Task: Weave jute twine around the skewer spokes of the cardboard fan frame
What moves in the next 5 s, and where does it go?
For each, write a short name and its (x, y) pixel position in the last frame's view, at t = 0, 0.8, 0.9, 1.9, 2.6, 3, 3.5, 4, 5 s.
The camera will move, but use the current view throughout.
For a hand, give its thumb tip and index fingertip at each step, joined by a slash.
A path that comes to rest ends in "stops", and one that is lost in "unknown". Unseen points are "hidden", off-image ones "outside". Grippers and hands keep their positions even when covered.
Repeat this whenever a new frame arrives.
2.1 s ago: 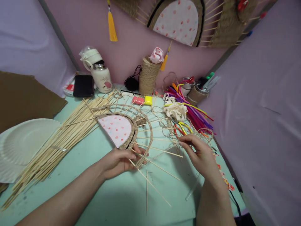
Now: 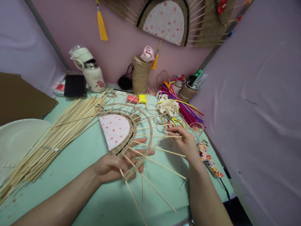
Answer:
cardboard fan frame with skewer spokes: (130, 131) (137, 134) (139, 135) (140, 137) (144, 142) (136, 136) (130, 125) (125, 111) (122, 112)
strand of jute twine: (164, 132) (165, 129) (165, 128) (181, 130) (167, 127) (151, 118) (148, 108) (165, 97) (174, 95)
left hand: (124, 172)/(144, 140) (121, 186)/(149, 160) (121, 190)/(150, 163) (114, 191)/(147, 167) (110, 203)/(149, 179) (118, 194)/(148, 166) (106, 121)/(122, 118) (115, 99)/(119, 97) (114, 101)/(113, 97)
right hand: (169, 132)/(167, 132) (166, 131)/(166, 131) (163, 132)/(163, 133) (189, 123)/(188, 122) (167, 127)/(168, 129) (153, 115)/(156, 117) (148, 97)/(150, 101) (167, 91)/(166, 97) (181, 92)/(181, 93)

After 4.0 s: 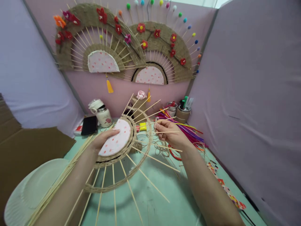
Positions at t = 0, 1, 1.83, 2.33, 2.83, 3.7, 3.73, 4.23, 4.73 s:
cardboard fan frame with skewer spokes: (128, 142) (125, 144) (143, 152) (142, 154) (138, 155) (150, 168) (150, 168) (147, 160) (146, 156)
strand of jute twine: (154, 127) (165, 123) (159, 122) (156, 126) (163, 120) (180, 119) (181, 120) (165, 123) (153, 128)
left hand: (119, 133)/(123, 131) (118, 136)/(118, 132) (132, 144)/(135, 141) (130, 137)/(137, 137) (131, 137)/(136, 140) unknown
right hand: (155, 124)/(156, 127) (168, 120)/(170, 120) (157, 120)/(160, 120) (152, 126)/(155, 125) (163, 119)/(166, 119) (182, 112)/(183, 114) (182, 112)/(183, 114) (173, 113)/(167, 121) (153, 122)/(151, 127)

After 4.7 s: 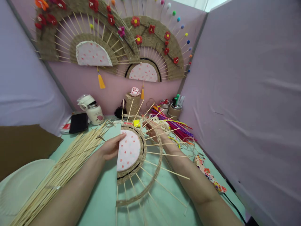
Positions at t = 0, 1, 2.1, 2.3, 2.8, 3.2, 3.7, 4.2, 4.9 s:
cardboard fan frame with skewer spokes: (140, 152) (132, 165) (127, 176) stops
strand of jute twine: (147, 124) hidden (135, 133) (134, 133) (136, 136) (134, 133) (132, 135) (135, 134) (139, 134)
left hand: (128, 137)/(132, 139) (119, 127)/(129, 125) (135, 133)/(137, 138) (132, 130)/(131, 136) (135, 137)/(137, 137) (134, 132)/(136, 134) (131, 131)/(133, 135) (138, 134)/(133, 147) (141, 134)/(138, 147)

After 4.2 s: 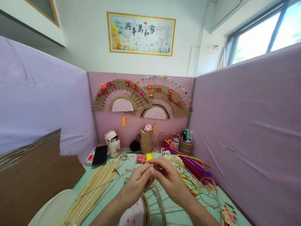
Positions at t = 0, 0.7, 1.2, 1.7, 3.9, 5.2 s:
cardboard fan frame with skewer spokes: (143, 212) (143, 212) (143, 212) (143, 212) (143, 208) (140, 205)
strand of jute twine: (151, 166) (155, 166) (143, 169) (153, 166) hidden (142, 157)
left hand: (154, 166)/(150, 178) (156, 166)/(154, 179) (134, 152)/(135, 152) (127, 147)/(122, 160) (130, 160)/(135, 162) (134, 156)/(140, 158)
right hand: (152, 170)/(148, 162) (158, 165)/(158, 176) unknown

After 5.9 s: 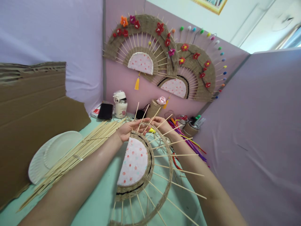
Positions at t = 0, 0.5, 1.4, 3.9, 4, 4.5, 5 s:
cardboard fan frame with skewer spokes: (147, 163) (147, 163) (147, 166) (154, 166) stops
strand of jute twine: (151, 122) (156, 123) (152, 110) (149, 117) (151, 116) (152, 106) (154, 104)
right hand: (149, 122)/(150, 123) (157, 122)/(158, 122) (159, 106)/(157, 103) (154, 115)/(149, 116) (155, 117)/(152, 115) (156, 105)/(156, 102) (157, 102)/(158, 99)

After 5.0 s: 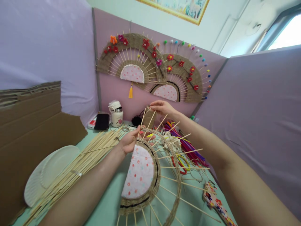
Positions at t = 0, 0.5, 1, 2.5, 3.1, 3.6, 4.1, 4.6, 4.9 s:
cardboard fan frame with skewer spokes: (153, 173) (153, 173) (154, 175) (152, 175) (151, 175) (151, 177) (151, 178) stops
strand of jute twine: (148, 110) (144, 113) (153, 124) (155, 137) (155, 137) (156, 139) (159, 138) (159, 139) (162, 139)
left hand: (141, 126)/(144, 127) (142, 127)/(146, 128) (144, 128)/(149, 129) (142, 127)/(141, 129) (141, 127)/(138, 130) (141, 131)/(140, 130) (142, 129)/(142, 131) (146, 133)/(147, 134) (148, 135)/(146, 135)
right hand: (151, 109)/(151, 106) (150, 109)/(150, 104) (158, 124)/(158, 121) (158, 140)/(157, 141) (160, 139)/(161, 141) (164, 137)/(163, 137) (166, 136)/(165, 137) (166, 137)/(165, 139) (172, 133)/(173, 138)

